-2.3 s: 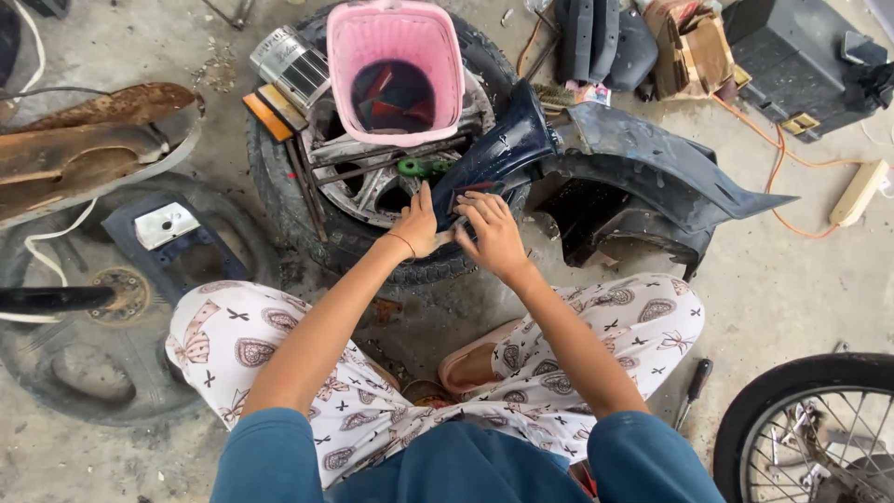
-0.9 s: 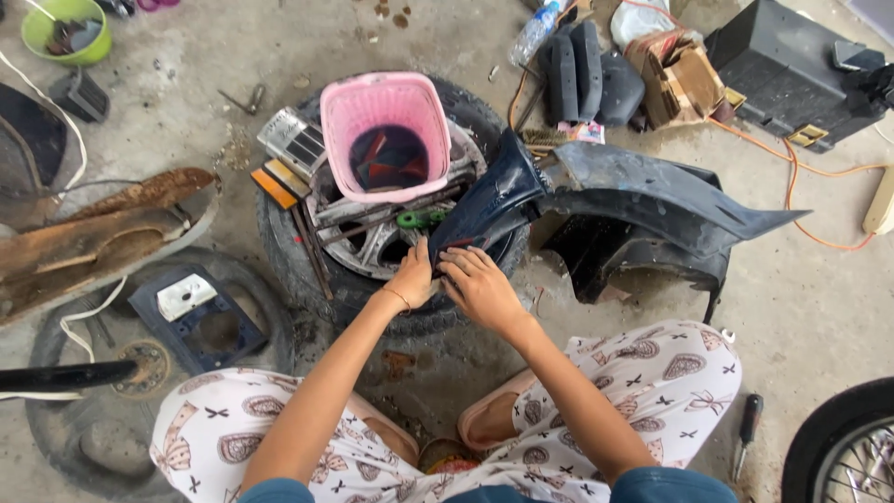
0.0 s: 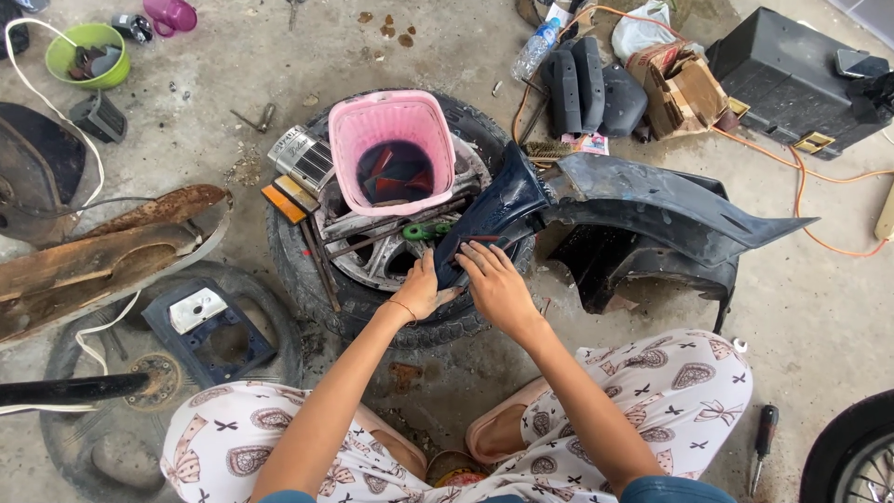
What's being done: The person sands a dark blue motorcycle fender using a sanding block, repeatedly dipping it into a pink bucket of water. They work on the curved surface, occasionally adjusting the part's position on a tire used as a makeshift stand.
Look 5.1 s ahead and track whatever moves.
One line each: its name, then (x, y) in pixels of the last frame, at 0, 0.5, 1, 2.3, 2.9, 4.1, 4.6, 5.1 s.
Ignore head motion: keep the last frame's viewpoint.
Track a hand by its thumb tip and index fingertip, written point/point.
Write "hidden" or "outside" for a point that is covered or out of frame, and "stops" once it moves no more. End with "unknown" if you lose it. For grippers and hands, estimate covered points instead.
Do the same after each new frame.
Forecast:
small red and dark sanding pad: (479, 243) (470, 252) (478, 242) (478, 238) (460, 264) (457, 267) (466, 257) (471, 258)
right hand: (471, 277)/(458, 256) (467, 287)/(451, 269) (480, 271)/(456, 261) (498, 270)/(474, 244) (477, 287)/(456, 268) (465, 289)/(447, 273) (465, 290)/(448, 264) (460, 303)/(449, 271)

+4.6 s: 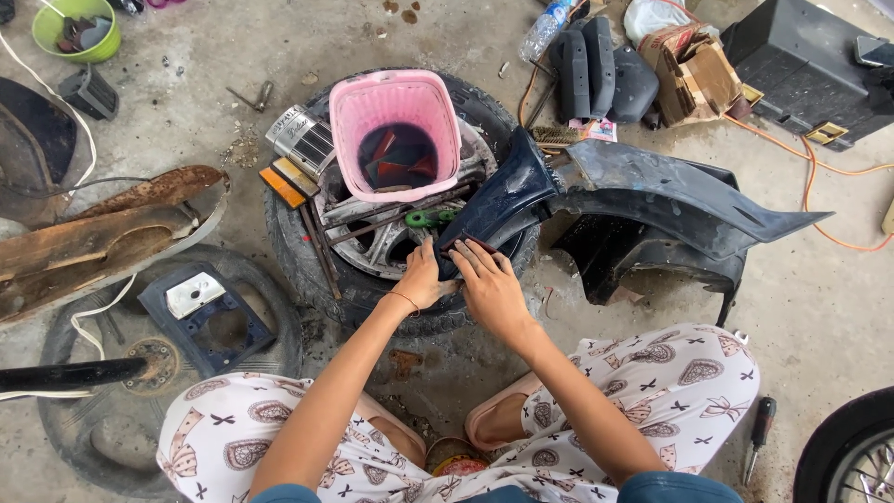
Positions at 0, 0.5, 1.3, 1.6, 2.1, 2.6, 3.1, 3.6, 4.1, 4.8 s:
small red and dark sanding pad: (471, 246) (475, 247) (481, 251) (518, 206) (474, 252) (473, 253) (472, 249) (538, 180) (532, 182) (521, 203)
right hand: (469, 280)/(452, 253) (463, 293)/(453, 260) (451, 307)/(452, 265) (483, 238)/(499, 215) (451, 276)/(453, 269) (471, 299)/(455, 267) (463, 303)/(455, 259) (523, 213)/(528, 185) (537, 202)/(526, 188) (512, 236)/(503, 212)

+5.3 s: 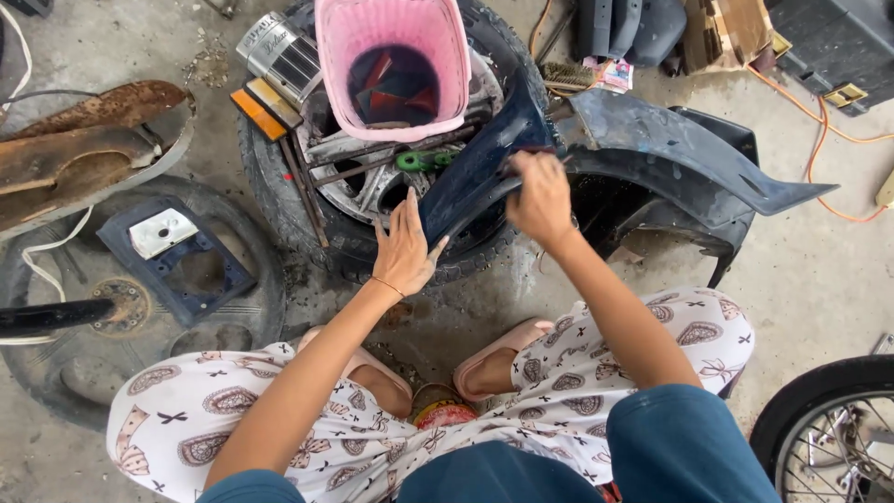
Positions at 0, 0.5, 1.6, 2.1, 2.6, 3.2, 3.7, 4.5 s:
small red and dark sanding pad: (528, 156) (526, 155) (540, 148) (529, 158) (525, 160) (537, 149) (531, 152) (458, 217)
right hand: (517, 189)/(510, 157) (516, 183)/(504, 162) (523, 174)/(514, 151) (515, 180)/(504, 159) (513, 181)/(495, 163) (525, 171)/(514, 153) (518, 173)/(508, 157) (446, 244)/(429, 234)

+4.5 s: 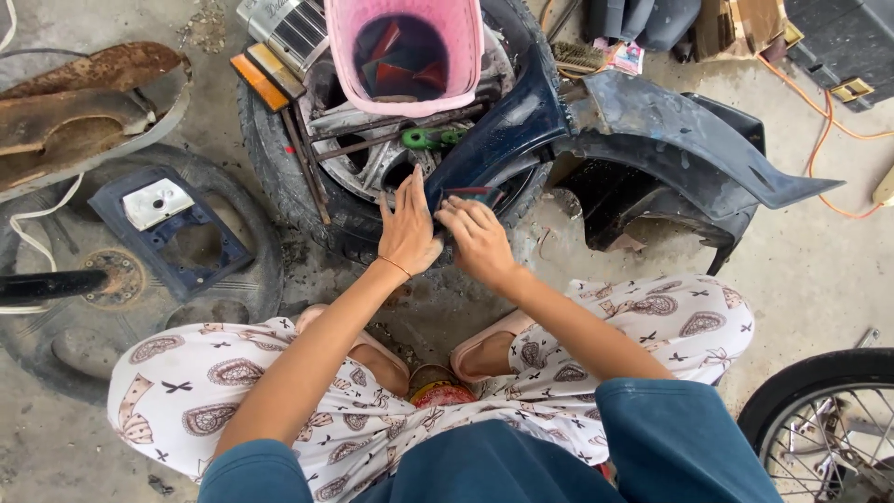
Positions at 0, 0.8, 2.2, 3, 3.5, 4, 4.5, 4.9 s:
small red and dark sanding pad: (465, 197) (544, 137) (495, 169) (527, 136) (509, 146) (476, 173) (478, 185) (481, 162)
right hand: (451, 225)/(435, 214) (532, 155)/(522, 143) (482, 211)/(464, 181) (523, 176)/(508, 140) (511, 177)/(490, 151) (480, 202)/(456, 181) (477, 217)/(446, 199) (486, 207)/(455, 173)

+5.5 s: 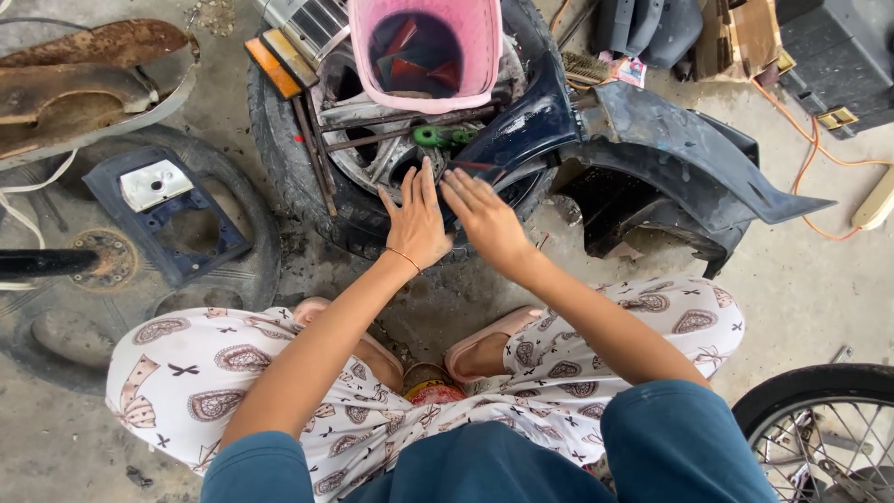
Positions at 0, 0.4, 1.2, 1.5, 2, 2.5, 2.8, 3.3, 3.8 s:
dark blue motorcycle fender: (563, 126) (561, 126) (564, 121) (567, 126) (565, 124) (558, 118) (550, 122) (545, 112) (546, 122)
small red and dark sanding pad: (475, 172) (496, 151) (566, 132) (509, 174) (487, 182) (550, 137) (484, 182) (521, 133) (443, 199)
left hand: (452, 232)/(429, 160) (452, 230)/(428, 160) (445, 231)/(424, 160) (443, 235)/(427, 161) (445, 232)/(430, 161) (463, 227)/(422, 164) (459, 225)/(417, 158) (459, 222)/(416, 158) (444, 227)/(389, 176)
right hand: (472, 199)/(449, 179) (490, 182)/(473, 162) (557, 156)/(547, 146) (497, 193)/(486, 194) (474, 205)/(464, 206) (544, 175)/(531, 151) (485, 202)/(465, 195) (519, 158)/(500, 145) (424, 249)/(418, 207)

